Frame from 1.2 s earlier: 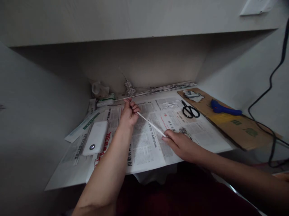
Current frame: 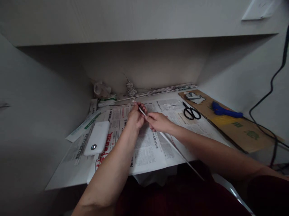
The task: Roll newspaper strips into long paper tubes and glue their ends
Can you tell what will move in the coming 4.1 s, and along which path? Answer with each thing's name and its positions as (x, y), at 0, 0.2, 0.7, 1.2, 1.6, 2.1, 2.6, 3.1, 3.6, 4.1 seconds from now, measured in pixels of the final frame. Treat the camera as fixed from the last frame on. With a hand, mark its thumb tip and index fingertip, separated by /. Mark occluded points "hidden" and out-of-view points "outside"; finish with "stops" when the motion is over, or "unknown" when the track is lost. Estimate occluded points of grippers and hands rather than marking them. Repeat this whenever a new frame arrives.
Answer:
long thin rolled newspaper tube: (166, 139) (168, 137) (169, 142) (168, 135) (169, 139) (168, 135) (169, 134) (171, 143) (169, 141) (168, 138)
left hand: (135, 102)/(139, 104) (136, 102)/(140, 104) (132, 102)/(135, 105) (127, 103)/(131, 104) (126, 103)/(130, 105) (129, 104)/(133, 105) (129, 103)/(134, 105) (128, 103)/(132, 104) stops
right hand: (144, 116)/(147, 123) (145, 114)/(147, 122) (153, 126)/(157, 138) (161, 133)/(166, 139) (170, 135)/(167, 149) (156, 131)/(159, 135) (156, 126)/(158, 132) (162, 132)/(163, 145) (169, 142)/(170, 154) (162, 135)/(166, 142)

